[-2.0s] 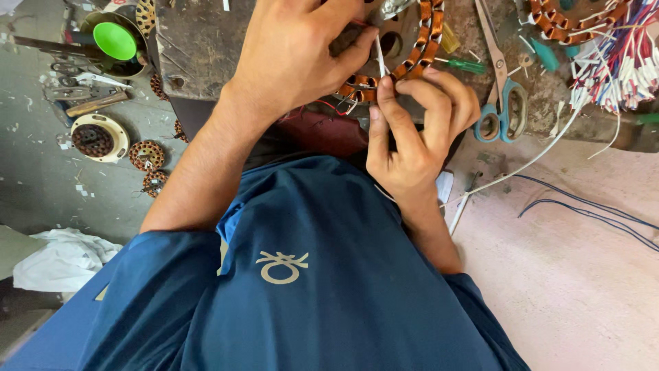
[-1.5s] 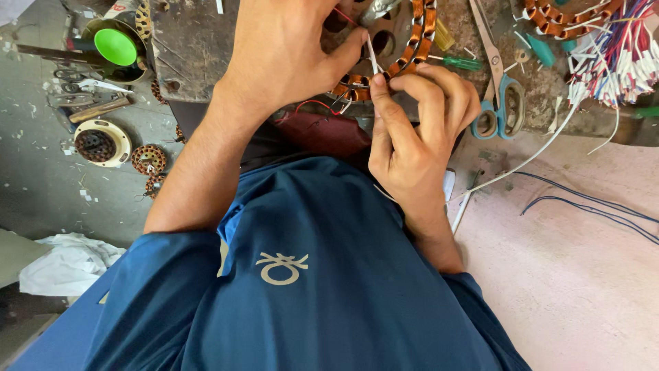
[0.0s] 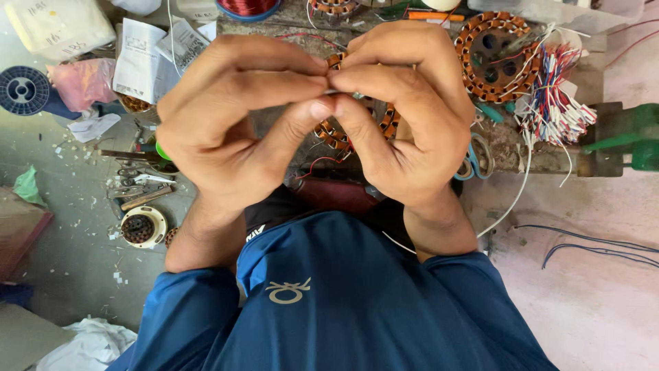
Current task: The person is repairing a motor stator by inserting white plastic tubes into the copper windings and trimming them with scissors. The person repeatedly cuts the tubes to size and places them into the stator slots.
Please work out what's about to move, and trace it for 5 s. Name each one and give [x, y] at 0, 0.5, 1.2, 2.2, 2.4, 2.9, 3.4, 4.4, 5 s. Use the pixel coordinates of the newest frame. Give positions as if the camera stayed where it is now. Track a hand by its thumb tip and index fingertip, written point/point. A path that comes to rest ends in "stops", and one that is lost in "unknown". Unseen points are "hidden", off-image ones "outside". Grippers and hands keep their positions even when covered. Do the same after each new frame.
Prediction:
blue-handled scissors: [472, 157] [463, 130] [459, 178] [404, 174] [427, 172] [464, 138] [469, 173] stops
short white tube piece: [335, 93] [329, 96] [387, 141] [385, 145] [389, 141] [387, 176] [399, 219] [384, 231] [379, 237]
long white tubing: [507, 212] [507, 212] [507, 212] [507, 212] [507, 212] [507, 212] [505, 225] [497, 214] [480, 210]
left hand: [333, 91]/[313, 71] [335, 102]/[325, 85] [399, 140]/[403, 136] [398, 144]/[405, 139] [397, 142]/[404, 138] [380, 180]/[391, 172] [390, 221]/[397, 218] [379, 231]/[385, 225] [373, 238]/[377, 233]
right hand: [325, 97]/[347, 68] [464, 154]/[478, 143] [428, 242]/[439, 188] [378, 230]/[391, 200] [397, 208]/[411, 187] [467, 175]/[471, 156] [396, 263]/[397, 253] [392, 235]/[396, 229] [384, 237]/[388, 232]

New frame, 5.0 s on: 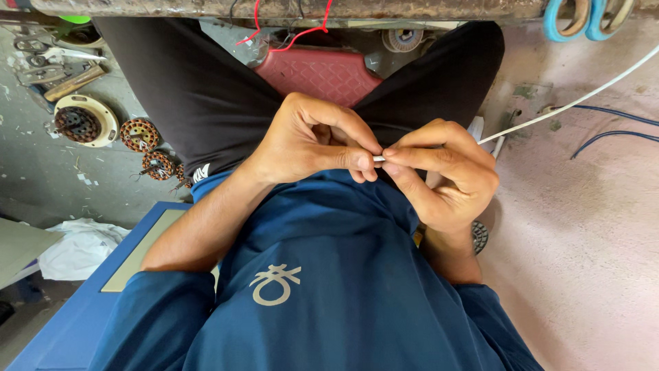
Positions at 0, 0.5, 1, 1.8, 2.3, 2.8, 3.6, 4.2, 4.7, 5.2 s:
blue-handled scissors: [587, 18] [587, 18] [587, 18] [587, 18] outside [475, 271] [423, 192] [426, 192] [454, 205] [529, 156]
short white tube piece: [378, 159] [368, 159] hidden hidden [395, 154] [429, 131] [426, 160] stops
long white tubing: hidden hidden [584, 73] outside [620, 165] hidden outside outside outside hidden
left hand: [367, 160]/[375, 149] [358, 156]/[365, 145] [350, 162]/[380, 148] [358, 165]/[353, 157] [385, 156]/[380, 160] [421, 138]/[414, 138] [425, 163]/[401, 168] [425, 165]/[394, 165] [427, 163]/[411, 173] [415, 171]/[422, 160]
right hand: [386, 158]/[395, 150] [379, 156]/[383, 150] [375, 158]/[385, 144] [375, 159]/[383, 151] [572, 11]/outside [490, 340]/[452, 242] [414, 265]/[395, 219] [414, 267]/[398, 219] [416, 262]/[418, 221] [429, 169]/[462, 149]

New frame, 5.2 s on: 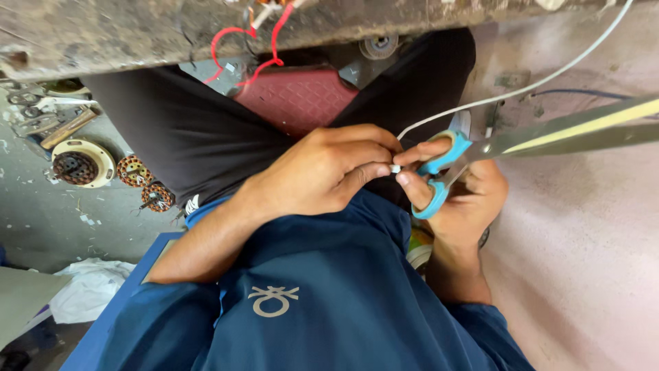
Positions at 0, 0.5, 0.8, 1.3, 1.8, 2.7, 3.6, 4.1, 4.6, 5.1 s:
blue-handled scissors: [484, 148] [579, 104] outside [467, 116] [439, 146] [481, 144] [454, 159] [436, 152] [442, 140] [420, 149]
short white tube piece: [395, 169] [383, 130] [379, 135] [371, 158] [381, 146] [363, 175] [359, 180] [366, 167] [377, 155] [364, 158]
long white tubing: [530, 88] [636, 42] [435, 124] [634, 9] [558, 74] [536, 76] [511, 83] [518, 77] [540, 66] [550, 64]
short white tube piece: hidden [427, 119] outside stops
left hand: [385, 176]/[390, 165] [375, 133]/[378, 129] [371, 138]/[373, 136] [362, 158]/[370, 160] [373, 147]/[373, 133] [358, 187]/[368, 169] [354, 186]/[365, 171] [357, 190]/[361, 179] [347, 174]/[364, 159] [346, 173]/[370, 149]
right hand: [401, 173]/[428, 149] [464, 112]/[493, 107] outside [392, 146]/[413, 127] [381, 151]/[395, 138] [389, 158]/[414, 140] [377, 165]/[399, 154] [375, 166]/[386, 155] [372, 166]/[392, 145] [367, 169]/[390, 143]

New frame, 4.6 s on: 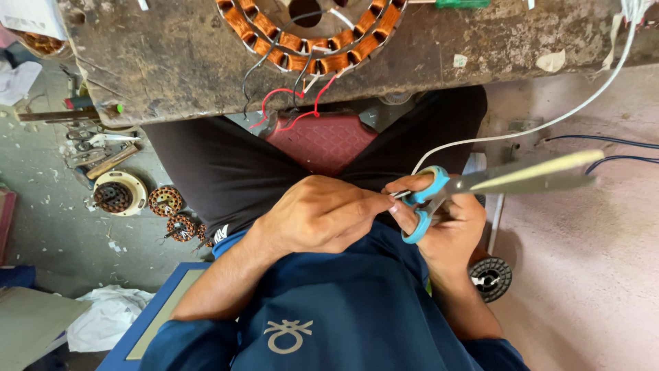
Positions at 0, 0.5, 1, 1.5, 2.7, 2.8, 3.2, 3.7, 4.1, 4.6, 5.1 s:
blue-handled scissors: [458, 184] [437, 192] [435, 182] [412, 183] [408, 190] [402, 188] [463, 223] [394, 223] [398, 222] stops
short white tube piece: [397, 195] [386, 197] [375, 200] [375, 197] [371, 189] [365, 184] [338, 163] [371, 187] [365, 193] [366, 196] [361, 197]
long white tubing: [546, 126] [554, 125] [563, 121] [557, 127] [553, 120] [539, 121] [522, 137] [515, 160] [510, 167] [504, 167] [502, 169]
left hand: [370, 211]/[387, 200] [369, 210]/[393, 191] [365, 206]/[384, 170] [364, 218]/[383, 178] [374, 204]/[373, 188] [371, 200]/[364, 193] [365, 165]/[368, 170] [394, 181]/[390, 192] [393, 186]/[384, 205] [393, 187]/[381, 209] [389, 190]/[379, 208]
right hand: [392, 204]/[411, 185] [387, 207]/[410, 184] [383, 201]/[398, 184] [378, 198]/[394, 181] [381, 185]/[397, 176] [378, 183]/[392, 175] [451, 290]/[433, 218] [392, 291]/[377, 253] [392, 290]/[378, 248] [390, 290]/[381, 248] [381, 284]/[382, 252]

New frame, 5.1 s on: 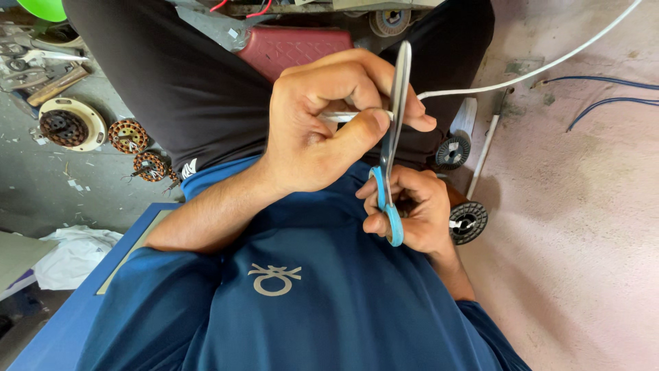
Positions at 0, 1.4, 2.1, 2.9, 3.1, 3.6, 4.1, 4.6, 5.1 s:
blue-handled scissors: [388, 155] outside [489, 84] [453, 91] [469, 82] [496, 95] [504, 91] [479, 97] [450, 79]
short white tube piece: [345, 116] [353, 106] [358, 109] [340, 110] [367, 111] [356, 107] [360, 107] [355, 115] [359, 115]
long white tubing: [535, 72] [461, 74] outside [607, 15] [618, 7] [597, 31] [587, 37] [560, 41] outside
left hand: [380, 106]/[366, 131] [357, 112]/[366, 110] [355, 117]/[367, 105] [355, 123]/[339, 111] [359, 135]/[341, 126] [359, 116]/[358, 101] [361, 132]/[366, 98] [361, 130]/[362, 105] [355, 123]/[368, 105]
right hand: [362, 226]/[366, 193] outside [396, 109]/[416, 92] [370, 113]/[389, 94] [372, 112]/[392, 96] [383, 102]/[409, 92] [388, 111]/[420, 93] [377, 112]/[397, 101] [374, 114]/[395, 90]

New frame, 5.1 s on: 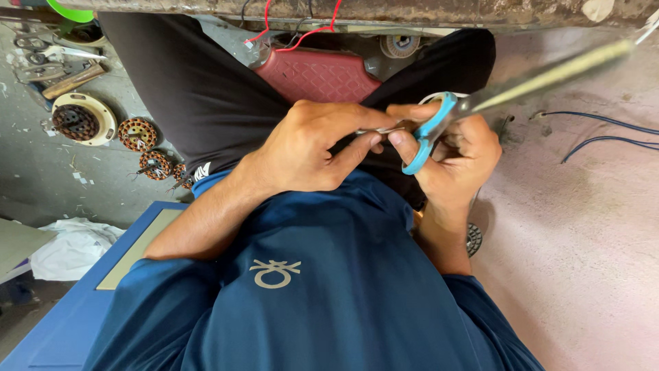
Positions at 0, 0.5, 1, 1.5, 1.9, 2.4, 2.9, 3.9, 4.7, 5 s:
blue-handled scissors: [465, 106] [481, 109] [481, 110] [487, 128] [494, 122] [433, 123] [474, 142] [403, 155] [450, 180] [505, 165]
short white tube piece: [379, 131] [380, 119] [381, 117] [384, 119] [389, 120] [387, 121] [342, 104] [385, 132] [391, 131] [394, 144]
long white tubing: [647, 33] [553, 84] [550, 83] [548, 86] [553, 86] [561, 85] [557, 94] [563, 109] [580, 100] [571, 100]
left hand: [375, 137]/[389, 122] [380, 129]/[383, 96] [377, 124]/[382, 92] [379, 121]/[379, 80] [383, 122]/[384, 87] [377, 135]/[382, 112] [368, 104]/[369, 102] [403, 136]/[401, 139] [420, 136]/[414, 137] [408, 151]/[414, 146]
right hand: [392, 131]/[414, 111] [397, 120]/[425, 110] [397, 119]/[425, 109] [404, 122]/[426, 112] [406, 122]/[432, 111] [391, 122]/[415, 114] [400, 161]/[428, 129] [389, 222]/[378, 182] [407, 222]/[404, 187] [419, 162]/[445, 143]

